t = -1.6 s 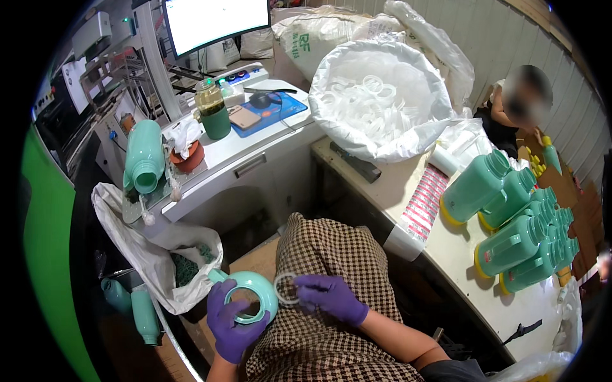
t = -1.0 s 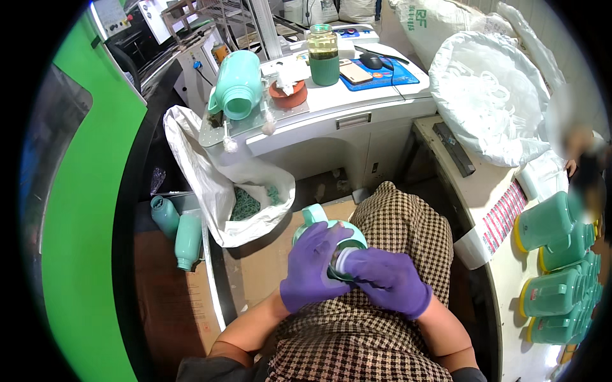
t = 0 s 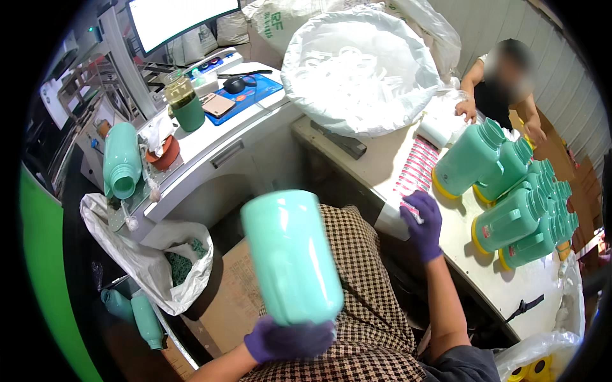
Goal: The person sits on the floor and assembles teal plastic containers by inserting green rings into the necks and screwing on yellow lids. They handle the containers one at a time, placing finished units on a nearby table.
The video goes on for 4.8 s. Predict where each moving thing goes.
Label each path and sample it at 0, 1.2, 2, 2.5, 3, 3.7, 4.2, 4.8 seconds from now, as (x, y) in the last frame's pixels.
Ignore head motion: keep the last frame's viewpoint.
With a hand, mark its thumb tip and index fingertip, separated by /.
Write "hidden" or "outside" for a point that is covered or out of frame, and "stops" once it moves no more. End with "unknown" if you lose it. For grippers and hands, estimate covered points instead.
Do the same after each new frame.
teal plastic container: (292, 258) (295, 265) (89, 281) (117, 159) (119, 155) (116, 161) stops
teal plastic container: (121, 159) (121, 159) (167, 229) (339, 297) (319, 314) (313, 306) (335, 291) (310, 289)
small red sticker: (413, 211) (287, 218) hidden hidden hidden hidden hidden hidden
left hand: (301, 325)/(313, 319) (305, 333)/(311, 322) (128, 320)/(106, 326) (147, 172)/(120, 166) (149, 174)/(126, 159) (273, 294)/(251, 216) (256, 283)/(259, 251) (254, 251)/(258, 243)
right hand: (399, 215)/(403, 203) (329, 200)/(340, 176) (247, 254)/(234, 243) (422, 291)/(422, 276) (395, 305)/(398, 282) (341, 319)/(334, 290) (501, 315)/(506, 306) (509, 374)/(519, 380)

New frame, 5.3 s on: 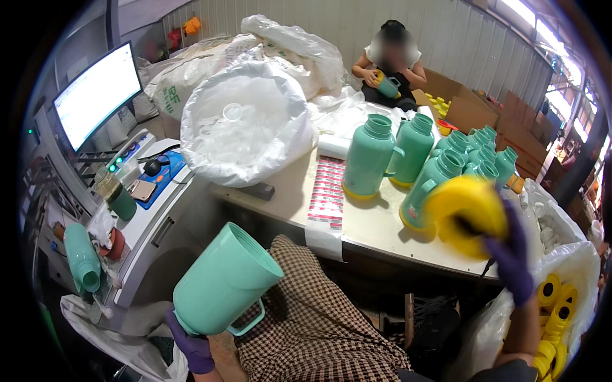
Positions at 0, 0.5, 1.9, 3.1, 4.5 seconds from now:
teal plastic container: (225, 283) (224, 310) (296, 293) hidden (377, 181)
teal plastic container: outside outside outside outside (204, 331)
yellow plastic lid: (466, 216) (310, 285) (361, 262) hidden (357, 218)
left hand: (179, 319)/(177, 303) (179, 342)/(177, 328) (236, 304)/(238, 289) outside (241, 351)/(222, 342)
right hand: (478, 240)/(481, 197) (321, 306)/(322, 279) (347, 317)/(350, 294) (348, 239)/(352, 224) (254, 359)/(236, 343)

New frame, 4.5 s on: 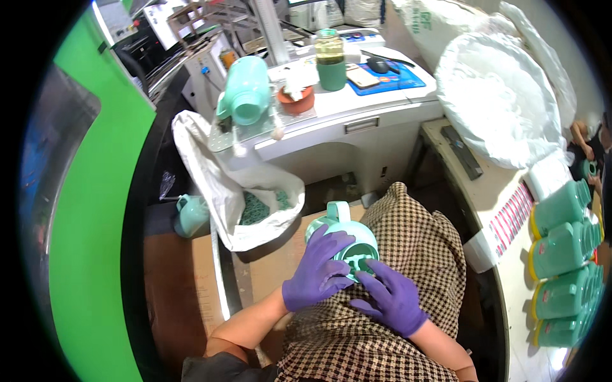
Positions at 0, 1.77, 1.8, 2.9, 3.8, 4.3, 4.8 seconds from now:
teal plastic container: (342, 244) (324, 267) (321, 267) (334, 254) (327, 244) (336, 239) (409, 270)
left hand: (351, 284)/(349, 266) (333, 293)/(324, 278) (333, 292)/(321, 278) (348, 276)/(333, 246) (365, 278)/(371, 234) (373, 285)/(383, 256) (389, 327)/(403, 325)
right hand: (355, 300)/(360, 277) (318, 241)/(313, 202) (333, 237)/(330, 203) (392, 261)/(392, 251) (366, 280)/(360, 268) (396, 292)/(395, 278) (498, 251)/(502, 250)

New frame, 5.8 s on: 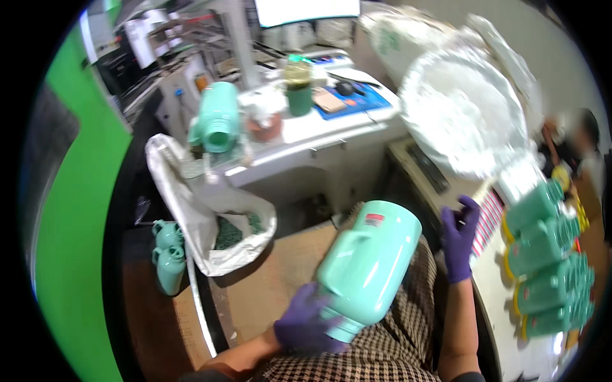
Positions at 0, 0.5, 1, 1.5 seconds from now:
teal plastic container: (218, 117) (230, 104) (382, 304) (395, 308)
teal plastic container: (368, 267) (162, 247) (201, 133) (212, 115)
left hand: (339, 325)/(338, 309) (179, 309)/(154, 302) (220, 177)/(191, 165) (240, 140)/(214, 123)
right hand: (438, 215)/(454, 202) (242, 142)/(237, 138) (443, 310)/(446, 291) (437, 325)/(446, 298)

